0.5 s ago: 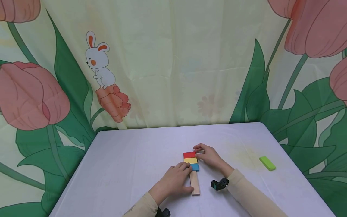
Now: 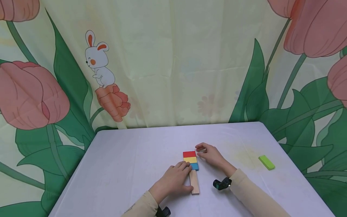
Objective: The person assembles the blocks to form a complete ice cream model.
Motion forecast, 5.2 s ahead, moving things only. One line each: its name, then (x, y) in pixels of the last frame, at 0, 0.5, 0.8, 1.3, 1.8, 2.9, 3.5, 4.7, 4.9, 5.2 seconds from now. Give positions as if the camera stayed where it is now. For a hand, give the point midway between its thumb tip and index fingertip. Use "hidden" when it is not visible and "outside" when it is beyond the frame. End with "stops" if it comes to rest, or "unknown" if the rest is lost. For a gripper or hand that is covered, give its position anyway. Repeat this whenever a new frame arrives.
green rectangular block: (267, 162) (267, 162) (267, 162) (266, 161) (266, 160) (260, 160) (249, 156) (227, 150) (224, 149) (220, 148)
right hand: (199, 152) (213, 152) (229, 151) (250, 155) (267, 162) (265, 164) (254, 159) (232, 152) (229, 151) (225, 150)

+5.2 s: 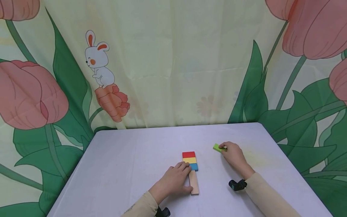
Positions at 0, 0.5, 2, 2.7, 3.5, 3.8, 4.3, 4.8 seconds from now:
green rectangular block: (219, 148) (213, 148) (193, 146) (189, 146) (189, 146) (189, 146) (188, 148) (188, 149)
left hand: (194, 179) (195, 180) (195, 180) (194, 179) (184, 147) (185, 149) (185, 151) (185, 154)
right hand: (224, 150) (218, 149) (197, 148) (197, 143) (200, 146) (199, 146) (199, 148) (201, 149)

